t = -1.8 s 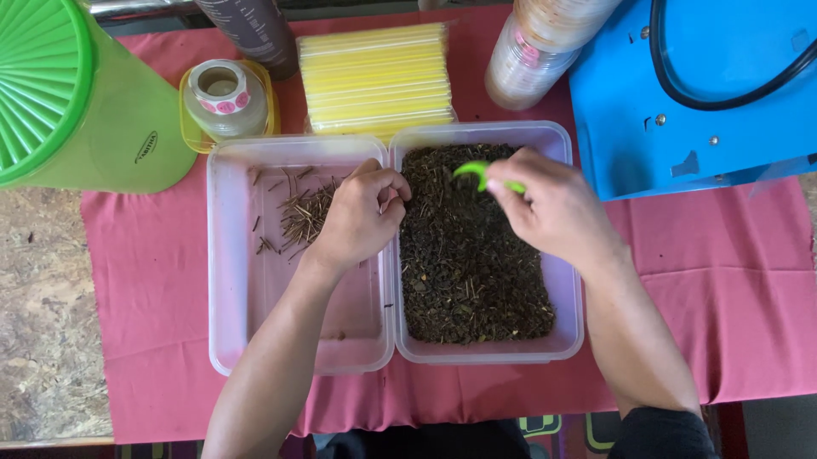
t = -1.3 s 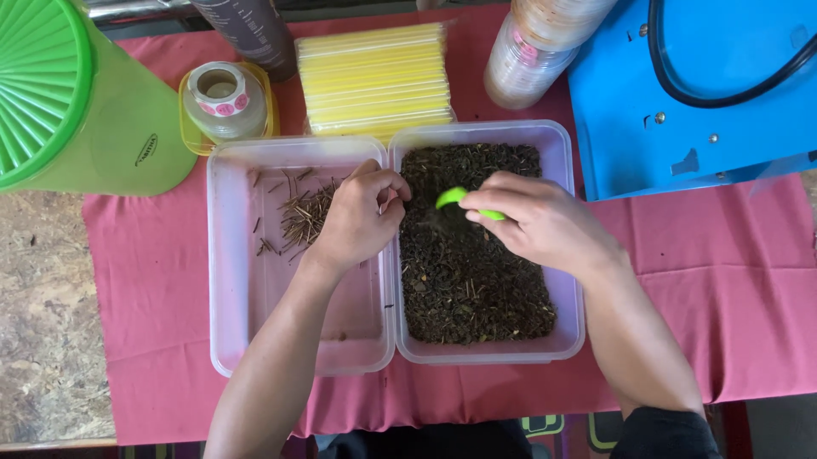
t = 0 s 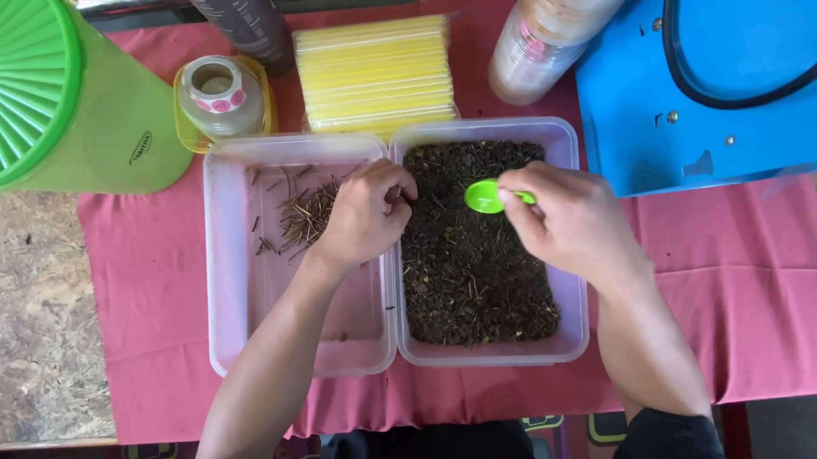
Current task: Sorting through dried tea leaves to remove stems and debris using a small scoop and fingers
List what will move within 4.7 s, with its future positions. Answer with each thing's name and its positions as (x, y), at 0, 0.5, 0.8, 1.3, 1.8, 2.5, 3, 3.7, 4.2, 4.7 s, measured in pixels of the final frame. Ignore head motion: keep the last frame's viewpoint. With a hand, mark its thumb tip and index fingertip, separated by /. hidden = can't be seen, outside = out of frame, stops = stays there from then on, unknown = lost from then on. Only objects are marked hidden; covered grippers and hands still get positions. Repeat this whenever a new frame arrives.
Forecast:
small green plastic scoop: (493, 196) (507, 262) (476, 266) (498, 228) (491, 203) (505, 204) (498, 209) (500, 207) (489, 214) (479, 245)
left hand: (400, 202)/(413, 197) (399, 202)/(411, 198) (399, 203)/(411, 199) (398, 202)/(410, 195) (392, 199)/(406, 190) (444, 224)/(457, 224) (456, 237)/(457, 235) (459, 238)/(459, 235) (452, 221)/(458, 219) (437, 204)/(445, 185)
right hand: (512, 187)/(498, 199) (497, 226)/(523, 252) (466, 234)/(478, 256) (511, 204)/(496, 206) (504, 214)/(486, 204) (534, 212)/(532, 217) (523, 221)/(522, 224) (525, 209)/(523, 203) (501, 202)/(505, 211) (494, 225)/(499, 240)

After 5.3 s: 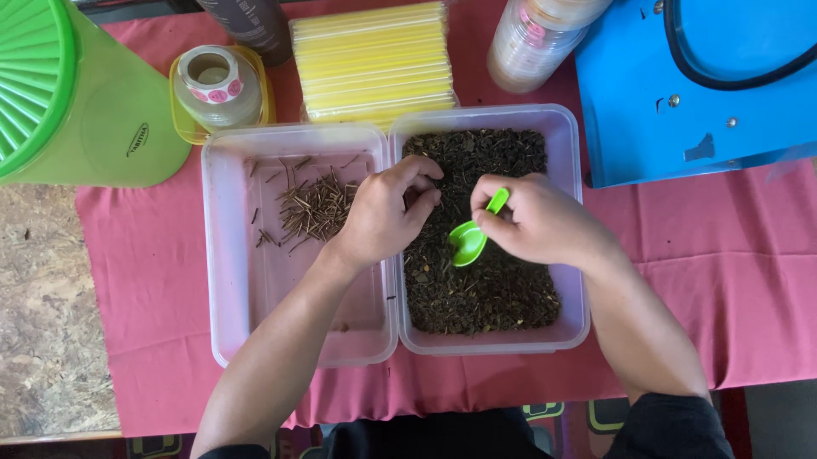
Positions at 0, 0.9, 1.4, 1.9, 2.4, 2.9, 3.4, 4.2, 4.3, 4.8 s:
small green plastic scoop: (474, 235) (500, 196) (499, 197) (493, 201) (491, 201) (492, 201) (503, 201) (501, 203) stops
left hand: (432, 195)/(439, 175) (450, 219)/(455, 200) (456, 217)/(462, 213) (457, 215)/(458, 208) (456, 224)/(455, 202) (449, 215)/(454, 193) (444, 219)/(455, 192) (445, 205)/(464, 185) (446, 202)/(464, 185) (455, 207)/(458, 206)
right hand: (475, 210)/(485, 227) (517, 178)/(513, 180) (514, 174)/(508, 178) (505, 179)/(501, 181) (500, 179)/(500, 184) (506, 181)/(504, 186) (516, 186)/(518, 192) (516, 186)/(517, 194) (515, 183)/(515, 191) (511, 190)/(512, 194)

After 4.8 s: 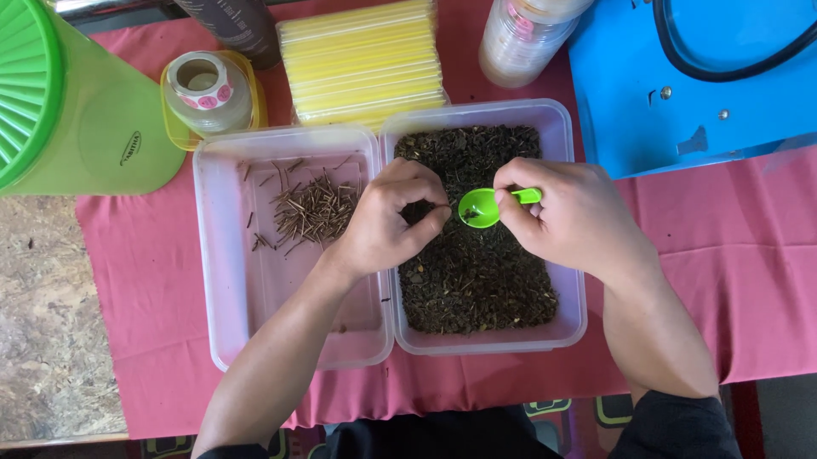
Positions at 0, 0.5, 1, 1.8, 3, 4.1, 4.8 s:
small green plastic scoop: (489, 205) (475, 214) (463, 207) (479, 197) (492, 245) (490, 195) (500, 168)
left hand: (447, 207)/(449, 205) (433, 198)/(442, 199) (426, 198)/(423, 197) (427, 187)/(432, 185) (394, 206)/(393, 201) (392, 208)/(394, 202) (393, 194)/(394, 195)
right hand: (501, 188)/(503, 193) (485, 193)/(493, 208) (472, 195)/(470, 206) (488, 181)/(486, 195) (510, 228)/(503, 238) (506, 181)/(506, 184) (511, 163)/(507, 157)

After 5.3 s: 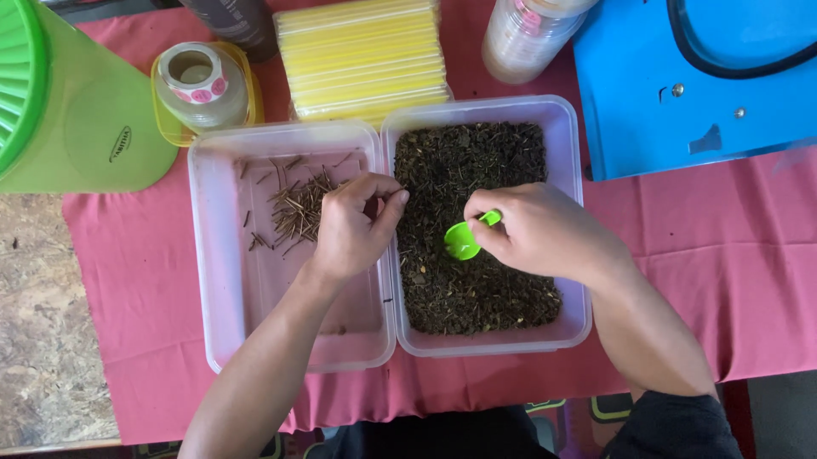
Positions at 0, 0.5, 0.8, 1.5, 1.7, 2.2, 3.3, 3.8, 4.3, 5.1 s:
small green plastic scoop: (468, 236) (512, 162) (505, 195) (505, 172) (499, 175) (498, 178) (499, 178) (507, 179) (483, 202) (473, 205)
right hand: (476, 223)/(475, 233) (522, 159)/(514, 150) (517, 181)/(509, 185) (517, 160)/(513, 163) (511, 159)/(508, 168) (512, 162)/(509, 175) (520, 161)/(509, 164) (524, 162)/(523, 176) (496, 177)/(510, 198) (481, 180)/(482, 193)

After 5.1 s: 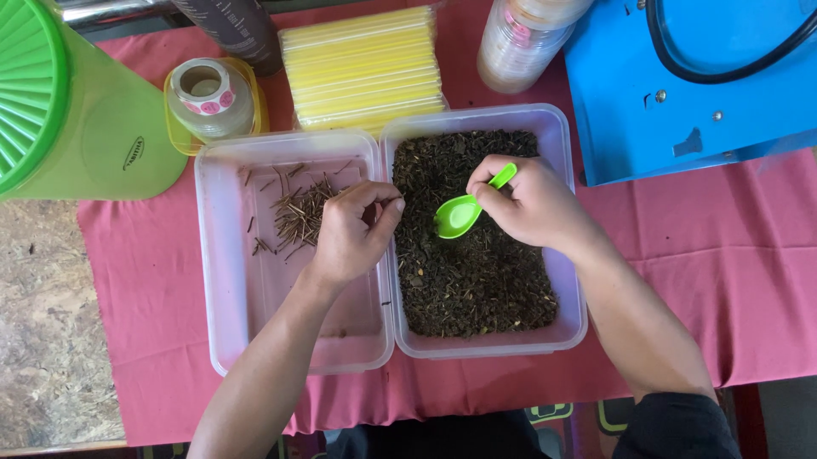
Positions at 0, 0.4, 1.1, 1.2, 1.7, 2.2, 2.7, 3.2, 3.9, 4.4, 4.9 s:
small green plastic scoop: (467, 209) (478, 199) (468, 214) (467, 214) (468, 213) (465, 216) (478, 194) (462, 207) (532, 147) (497, 199) (522, 209)
left hand: (398, 197)/(400, 200) (403, 199)/(407, 202) (423, 228)/(429, 223) (424, 227)/(429, 221) (427, 223)/(420, 231) (419, 225)/(418, 237) (334, 209)/(318, 209) (424, 178)/(412, 187) (417, 185)/(409, 197) stops
right hand: (474, 184)/(476, 197) (494, 178)/(484, 182) (482, 198)/(468, 200) (479, 200)/(466, 201) (482, 194)/(470, 195) (477, 199)/(463, 198) (490, 180)/(481, 185) (475, 210)/(451, 203) (542, 155)/(536, 144) (508, 190)/(495, 189) (530, 198)/(538, 213)

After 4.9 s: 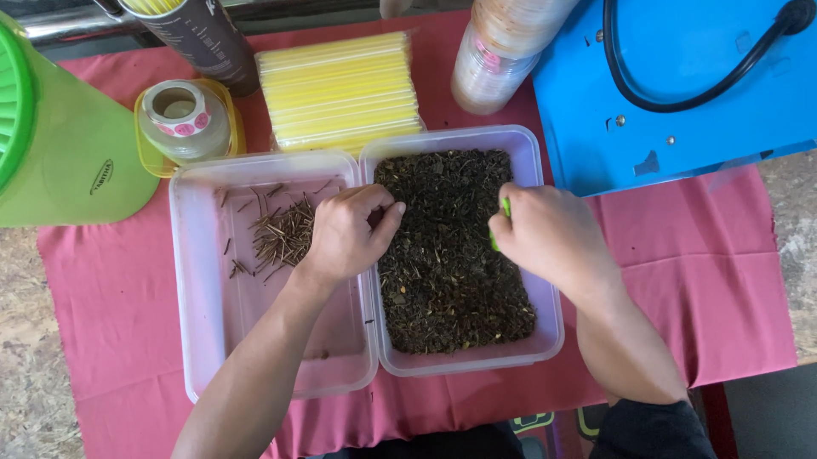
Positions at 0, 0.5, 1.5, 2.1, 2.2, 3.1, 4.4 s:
small green plastic scoop: (499, 224) (495, 209) (505, 190) (462, 217) (466, 227) (453, 213) (451, 216)
right hand: (506, 214)/(514, 228) (500, 196)/(509, 207) (512, 198)/(513, 199) (453, 212)/(451, 226) (457, 219)/(461, 238) (463, 198)/(452, 199) (457, 201)/(450, 204)

